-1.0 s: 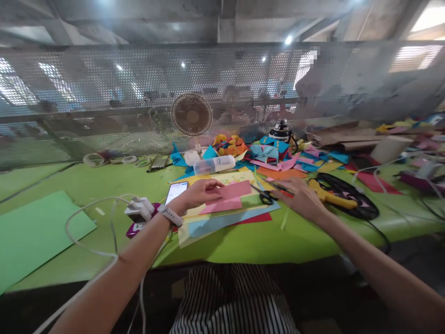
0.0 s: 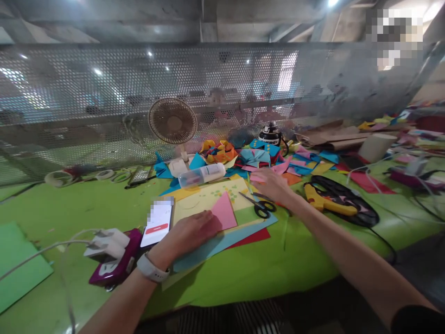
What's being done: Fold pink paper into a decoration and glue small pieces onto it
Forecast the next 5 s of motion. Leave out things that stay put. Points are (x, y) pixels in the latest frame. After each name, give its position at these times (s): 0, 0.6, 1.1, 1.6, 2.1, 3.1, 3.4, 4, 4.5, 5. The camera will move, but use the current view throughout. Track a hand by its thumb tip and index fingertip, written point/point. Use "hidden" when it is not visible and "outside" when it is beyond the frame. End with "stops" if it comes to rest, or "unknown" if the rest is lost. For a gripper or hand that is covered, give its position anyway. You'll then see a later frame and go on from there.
pink paper triangle: (221, 213) (221, 213) (221, 214) (218, 213) (214, 215) (218, 232) (217, 235) (218, 238) (218, 237) (218, 233)
left hand: (215, 233)/(215, 215) (212, 227)/(215, 217) (213, 231)/(214, 213) (214, 230)/(213, 203) (216, 217)/(214, 207) (228, 199)/(223, 190) (221, 194)/(221, 200) (214, 189)/(218, 203) (223, 197)/(212, 212) (220, 196)/(218, 208)
right hand: (252, 182)/(250, 176) (237, 211)/(232, 209) (236, 212)/(231, 212) (228, 212)/(230, 213) (229, 210)/(231, 208) (226, 225)/(241, 226) (227, 226)/(242, 227) (227, 227)/(240, 230) (227, 221)/(244, 224) (228, 224)/(241, 228)

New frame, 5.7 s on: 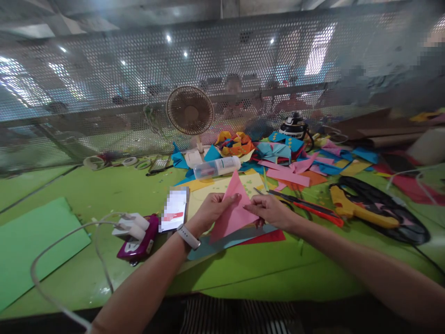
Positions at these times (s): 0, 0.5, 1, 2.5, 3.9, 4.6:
pink paper triangle: (234, 210) (232, 213) (234, 212) (236, 200) (231, 226) (231, 229)
left hand: (238, 199)/(238, 207) (235, 194)/(235, 200) (235, 195)/(230, 208) (235, 197)/(232, 208) (228, 188)/(230, 195) (216, 180)/(221, 182)
right hand: (244, 208)/(255, 214) (244, 209)/(256, 214) (244, 208)/(255, 213) (248, 199)/(257, 204) (243, 217)/(253, 221) (243, 218)/(253, 222)

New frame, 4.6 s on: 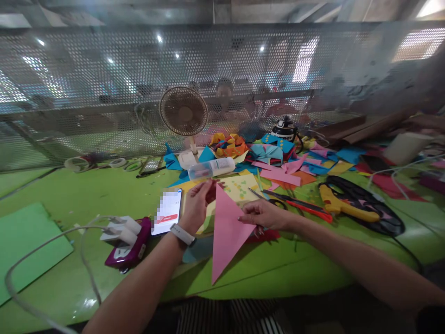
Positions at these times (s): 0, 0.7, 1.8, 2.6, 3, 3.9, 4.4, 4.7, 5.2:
pink paper triangle: (228, 229) (233, 200) (236, 194) (272, 170) (237, 192) (204, 173) (234, 192) (233, 193) (221, 182)
pale yellow paper sheet: (222, 193) (222, 193) (222, 193) (222, 193) (222, 193) (217, 203) stops
left hand: (212, 180)/(217, 182) (232, 197)/(227, 208) (230, 193)/(231, 196) (222, 190)/(227, 196) (231, 190)/(237, 195) (195, 174)/(198, 177) (224, 188)/(230, 196) (231, 195)/(234, 198) (225, 189)/(227, 192)
right hand: (240, 218)/(249, 222) (245, 201)/(254, 204) (249, 192)/(256, 199) (293, 155)/(283, 161) (252, 213)/(242, 206) (250, 213)/(243, 209) (254, 198)/(240, 192) (253, 203)/(236, 205) (244, 212)/(234, 198)

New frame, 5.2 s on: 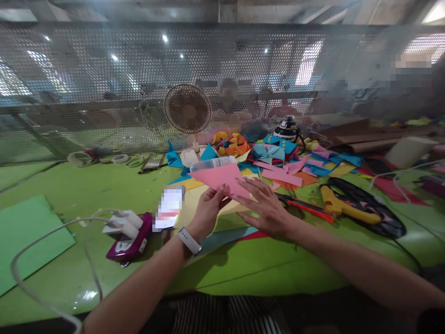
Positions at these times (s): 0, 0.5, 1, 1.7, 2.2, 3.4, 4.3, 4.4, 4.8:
pink paper triangle: (224, 179) (242, 193) (239, 200) (238, 203) (242, 192) (226, 195) (237, 210) stops
left hand: (227, 187)/(229, 189) (240, 197)/(242, 197) (233, 188)/(235, 192) (211, 178)/(214, 180) (245, 206)/(246, 205) (224, 198)/(224, 203) (232, 222)/(233, 222) (231, 222)/(230, 222) (236, 223)/(237, 221)
right hand: (246, 210)/(236, 196) (255, 185)/(255, 190) (252, 188)/(254, 195) (251, 190)/(254, 197) (257, 183)/(256, 189) (240, 214)/(233, 210) (247, 222)/(248, 224) (247, 221)/(249, 223) (249, 220)/(252, 222)

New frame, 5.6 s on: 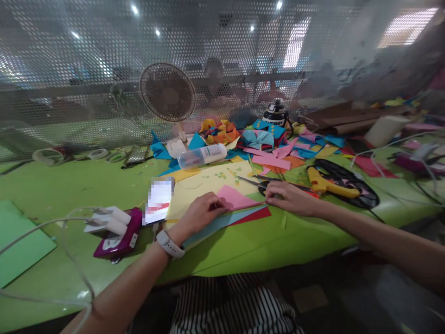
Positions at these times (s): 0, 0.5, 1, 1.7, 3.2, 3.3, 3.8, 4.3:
pink paper triangle: (233, 199) (233, 199) (231, 199) (224, 202) (229, 198) (229, 198) (227, 200) (228, 197)
left hand: (228, 209)/(227, 210) (227, 209)/(225, 211) (227, 210)/(226, 211) (210, 214)/(208, 216) (226, 208)/(222, 211) (226, 207)/(221, 211) (204, 208)/(201, 211) (244, 242)/(236, 204)
right hand: (267, 197)/(269, 201) outside unknown

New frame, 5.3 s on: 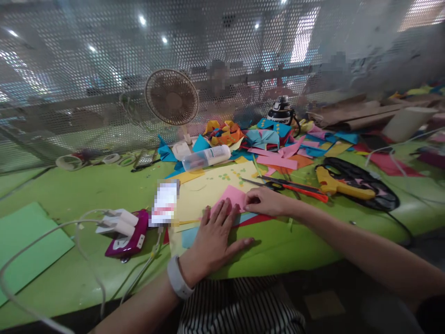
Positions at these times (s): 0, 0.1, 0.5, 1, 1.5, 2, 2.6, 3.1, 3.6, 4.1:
left hand: (249, 244)/(241, 207) (245, 236)/(241, 208) (227, 211)/(227, 210) (210, 215)/(205, 220) (197, 220)/(192, 224) (256, 245)/(244, 206) stops
right hand: (247, 209)/(247, 211) (248, 209)/(247, 211) (247, 209)/(248, 211) (248, 210)/(247, 211) (248, 209)/(248, 211) (247, 209)/(247, 211) (247, 210)/(249, 212) (255, 206)/(259, 207) (265, 200)/(268, 202) (246, 233)/(241, 206)

